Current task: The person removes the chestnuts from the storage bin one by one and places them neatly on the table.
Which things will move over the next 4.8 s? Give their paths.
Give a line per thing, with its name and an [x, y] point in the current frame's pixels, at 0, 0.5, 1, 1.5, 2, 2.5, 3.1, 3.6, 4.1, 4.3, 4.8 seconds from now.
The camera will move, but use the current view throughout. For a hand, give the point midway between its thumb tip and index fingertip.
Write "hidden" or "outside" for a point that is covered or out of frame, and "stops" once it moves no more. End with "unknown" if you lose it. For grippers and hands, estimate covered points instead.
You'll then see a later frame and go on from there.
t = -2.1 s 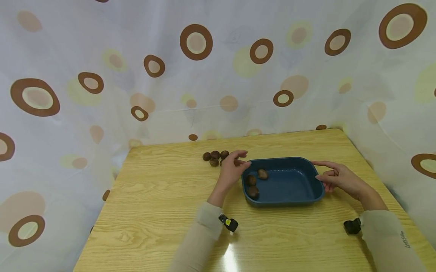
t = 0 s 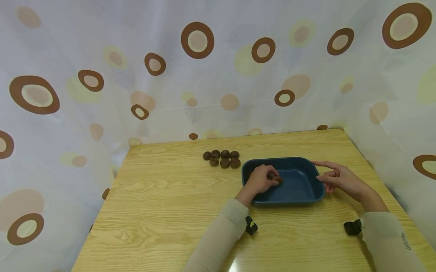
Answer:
brown chestnut: [277, 181] [280, 174] [279, 170] [277, 165] [269, 160] [240, 152] [210, 152] [204, 155] [202, 159] stops
left hand: [281, 177] [283, 172] [282, 168] [281, 164] [272, 158] [244, 151] [217, 149] [211, 153] [210, 157] stops

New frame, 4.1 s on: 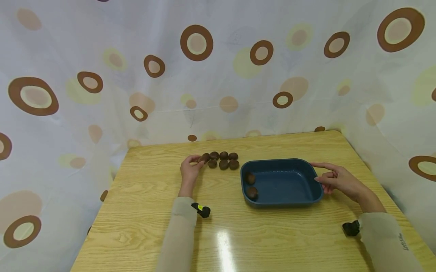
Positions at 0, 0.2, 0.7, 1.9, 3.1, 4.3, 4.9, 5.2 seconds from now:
left hand: [208, 159] [209, 160] [210, 161] [210, 161] [248, 160] [266, 161] [279, 160] [281, 158]
right hand: [314, 170] [313, 170] [314, 169] [313, 170] [309, 165] [305, 167] [299, 166] [299, 164]

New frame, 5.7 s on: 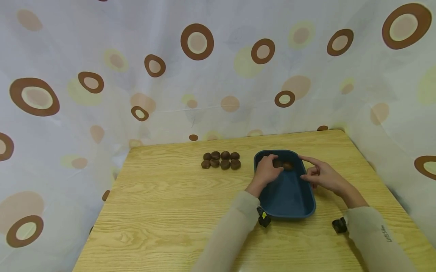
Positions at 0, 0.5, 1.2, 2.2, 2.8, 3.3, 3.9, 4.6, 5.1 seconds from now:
brown chestnut: [277, 163] [280, 169] [285, 165] [282, 157] [266, 154] [251, 153] [241, 158] [236, 168] [236, 171]
left hand: [283, 161] [286, 169] [289, 163] [286, 155] [270, 152] [256, 152] [246, 156] [241, 165] [241, 168]

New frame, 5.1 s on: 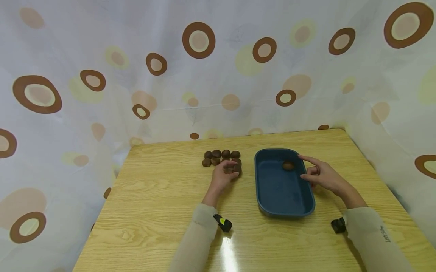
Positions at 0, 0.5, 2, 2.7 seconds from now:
left hand: [242, 167] [241, 168] [237, 165] [267, 154]

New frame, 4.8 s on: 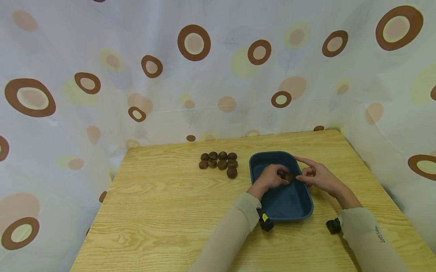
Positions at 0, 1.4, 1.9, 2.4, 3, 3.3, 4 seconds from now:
brown chestnut: [287, 177] [288, 167] [287, 165] [276, 160] [254, 158] [243, 156] [223, 160]
left hand: [291, 175] [292, 166] [292, 163] [281, 158] [259, 155] [248, 154] [230, 158]

